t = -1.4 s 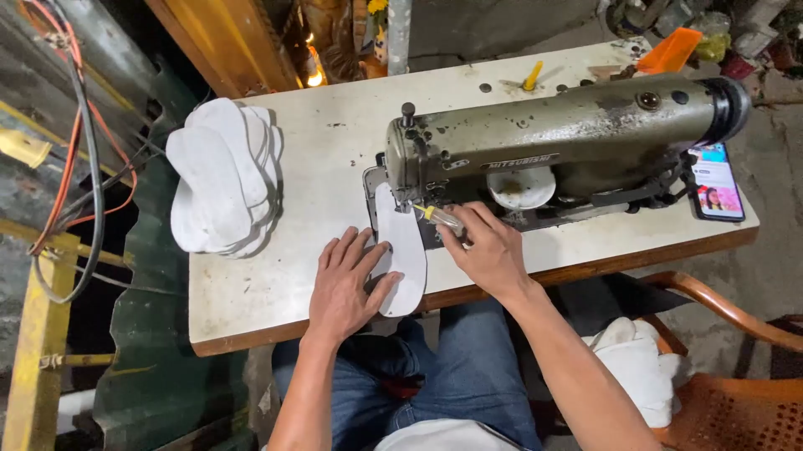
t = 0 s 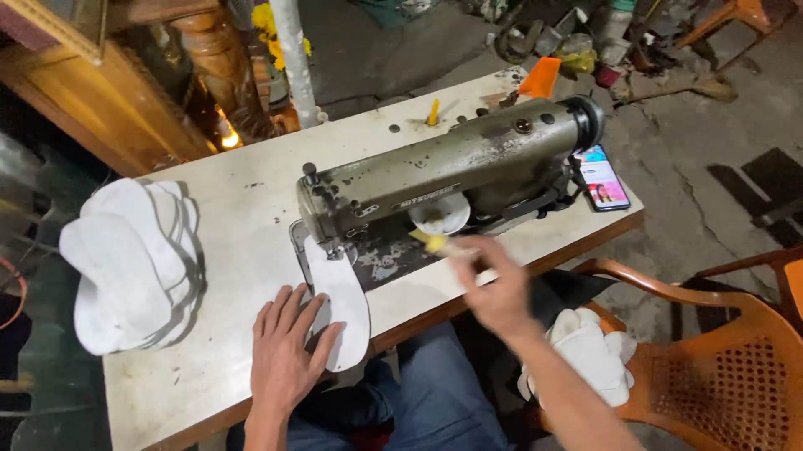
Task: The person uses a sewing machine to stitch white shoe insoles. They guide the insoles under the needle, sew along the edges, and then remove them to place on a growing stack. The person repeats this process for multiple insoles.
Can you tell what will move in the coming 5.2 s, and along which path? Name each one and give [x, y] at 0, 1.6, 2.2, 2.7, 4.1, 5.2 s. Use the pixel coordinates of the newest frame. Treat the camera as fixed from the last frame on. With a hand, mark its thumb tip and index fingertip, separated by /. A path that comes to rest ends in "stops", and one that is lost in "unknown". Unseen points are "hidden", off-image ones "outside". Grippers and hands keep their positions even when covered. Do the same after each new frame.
small oil bottle with yellow nozzle: [448, 248] [608, 118] [586, 161] [427, 269] [270, 249] [252, 248]
left hand: [338, 327]/[323, 299] [339, 328]/[322, 298] [336, 327]/[318, 298] [334, 325]/[318, 299] [282, 265]/[260, 246] [256, 260]/[241, 238]
right hand: [456, 260]/[458, 246] [604, 126]/[616, 111] [585, 170]/[599, 162] [431, 284]/[434, 262] [374, 281]/[370, 271] [372, 284]/[369, 280]

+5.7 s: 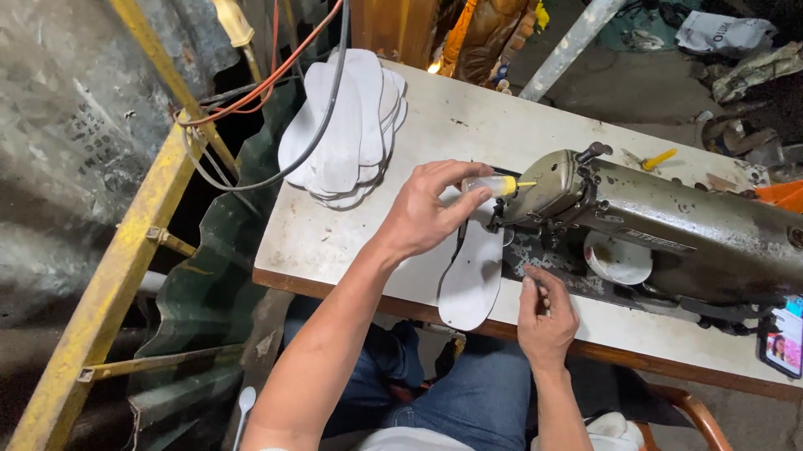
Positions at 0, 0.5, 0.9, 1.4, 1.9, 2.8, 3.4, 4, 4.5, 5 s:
small oil bottle with yellow nozzle: [491, 185] [495, 179] [503, 174] [522, 149] [521, 150] [482, 215] [501, 288] [624, 296] [611, 264] [611, 264]
left hand: [490, 192]/[493, 172] [490, 186]/[490, 165] [496, 181]/[497, 160] [522, 157]/[519, 128] [532, 155]/[526, 131] [489, 222]/[477, 222] [511, 301]/[500, 284] [489, 279]/[486, 258] [472, 276]/[471, 257] [477, 277]/[471, 258]
right hand: [530, 278]/[528, 273] [528, 278]/[525, 274] [527, 277]/[524, 273] [529, 278]/[528, 275] [531, 280]/[531, 275] [533, 280]/[531, 276] [520, 300]/[524, 294] [630, 302]/[649, 296] [656, 360]/[668, 352] outside

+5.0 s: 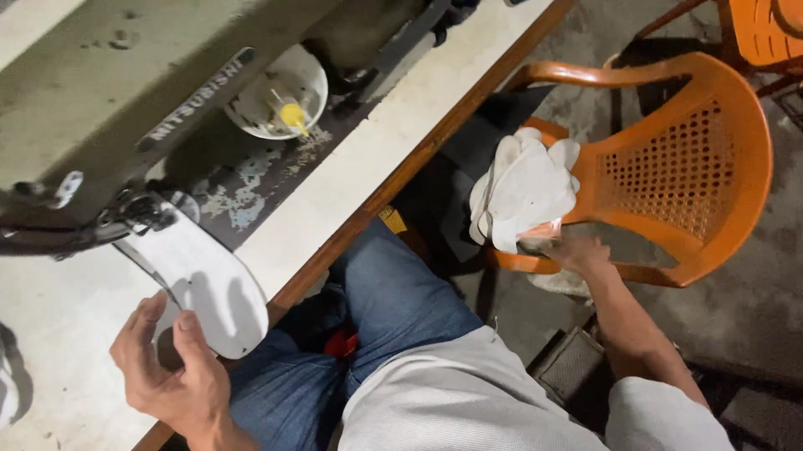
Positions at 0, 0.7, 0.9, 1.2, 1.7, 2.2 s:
white shoe insole: [188, 269] [188, 269] [188, 269] [188, 269] [197, 272] [207, 272]
dirty beige rag: [561, 276] [391, 308] [405, 319] [470, 297] [559, 270] [582, 298]
left hand: [184, 315]/[157, 306] [375, 332]/[357, 294] [379, 325]/[375, 310] [346, 331]/[333, 334] [238, 322]/[192, 295] [278, 327]/[209, 283]
right hand: [539, 236]/[562, 242] [423, 289]/[413, 276] [412, 306]/[403, 291] [475, 272]/[486, 257] [561, 241]/[569, 246] [523, 17]/[525, 29]

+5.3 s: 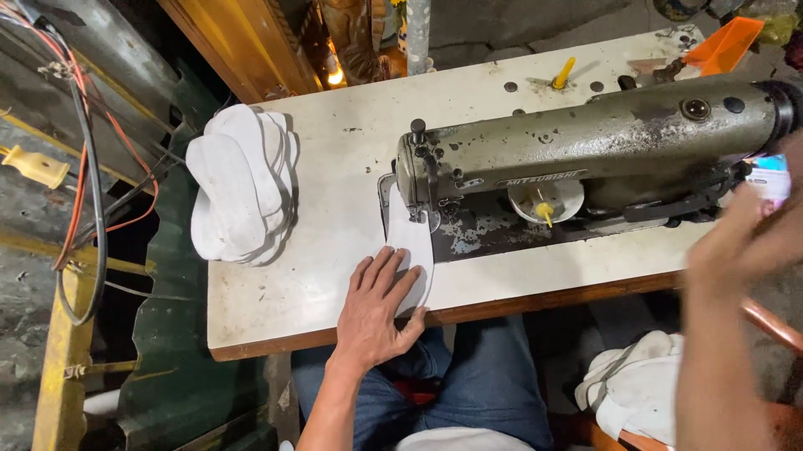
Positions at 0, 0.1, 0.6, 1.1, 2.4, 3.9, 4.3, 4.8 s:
white shoe insole: [409, 244] [409, 245] [411, 237] [408, 232] [403, 218] [388, 202] [386, 198] [378, 196]
left hand: [424, 307]/[418, 268] [422, 304]/[418, 268] [419, 302]/[410, 262] [414, 294]/[399, 256] [410, 274]/[396, 235] [383, 202]/[377, 183] [380, 201]/[374, 181] [381, 207]/[369, 187]

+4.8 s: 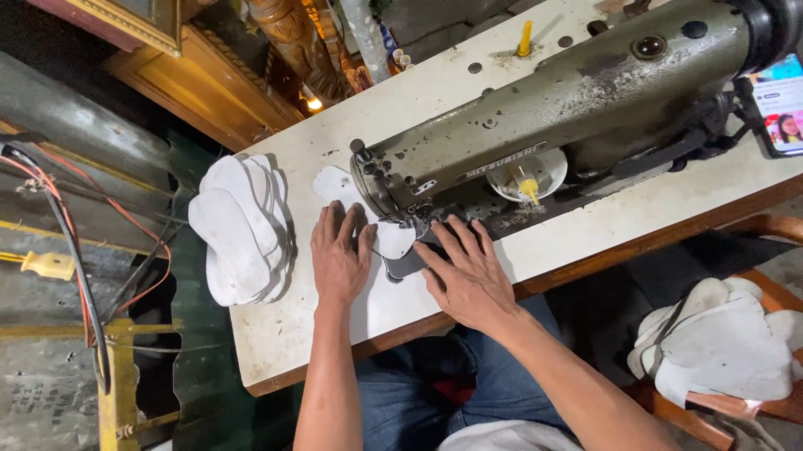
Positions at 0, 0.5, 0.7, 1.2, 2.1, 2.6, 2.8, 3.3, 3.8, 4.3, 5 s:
white shoe insole: [365, 213] [356, 232] [356, 237] [366, 251] [407, 282] [409, 275] [409, 273] [411, 267] [413, 249] [407, 242] [404, 236]
white shoe insole: hidden hidden hidden hidden hidden hidden hidden [714, 344] [694, 349] [699, 343] [703, 342]
left hand: [369, 224]/[356, 206] [372, 252]/[355, 233] [375, 261]/[356, 242] [389, 292]/[364, 269] [441, 351]/[409, 309] [437, 339]/[409, 303] [441, 336]/[410, 297] [439, 323]/[408, 286] [443, 308]/[414, 273] [435, 296]/[407, 260] [429, 283]/[399, 244]
right hand: [425, 272]/[416, 247] [428, 272]/[418, 245] [429, 272]/[419, 245] [429, 272]/[422, 240] [444, 270]/[428, 247] [448, 271]/[434, 254] [473, 302]/[457, 287] [670, 338]/[706, 322] [670, 347]/[708, 350] [674, 340]/[719, 363] [702, 349]/[733, 359]

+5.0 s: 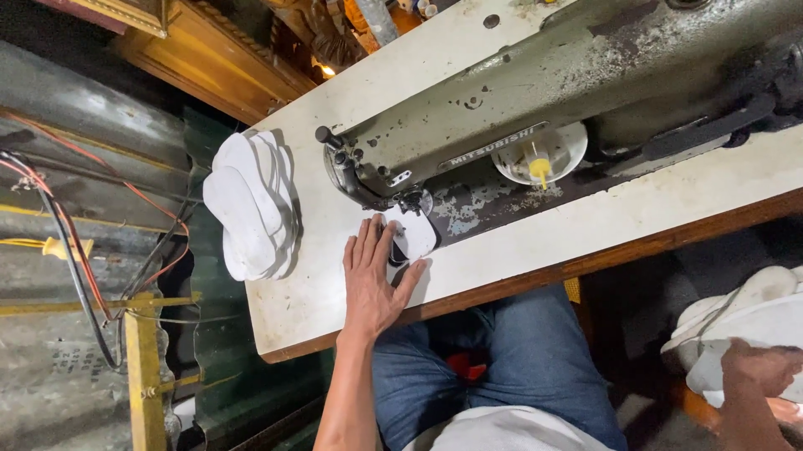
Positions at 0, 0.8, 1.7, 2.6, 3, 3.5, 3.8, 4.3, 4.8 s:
white shoe insole: [398, 213] [377, 189] [354, 172] [344, 160] [348, 156] [343, 158] [346, 156] [310, 171] [221, 199]
white shoe insole: [755, 331] [657, 312] [411, 302] [400, 285] [394, 276] [391, 259] [385, 252] [381, 242] [377, 233]
left hand: [422, 263]/[393, 222] [395, 237]/[377, 199] [376, 228]/[368, 196] [376, 229]/[366, 196] [374, 216]/[373, 188] [350, 194]/[334, 190] [353, 199]/[334, 192] [283, 208]/[284, 210] [288, 223]/[263, 211]
right hand: [753, 338]/[790, 352] [635, 367]/[640, 366] [426, 324]/[434, 305] [417, 322]/[428, 296] [421, 273]/[421, 259] [426, 261]/[417, 248] [422, 263]/[414, 250] stops

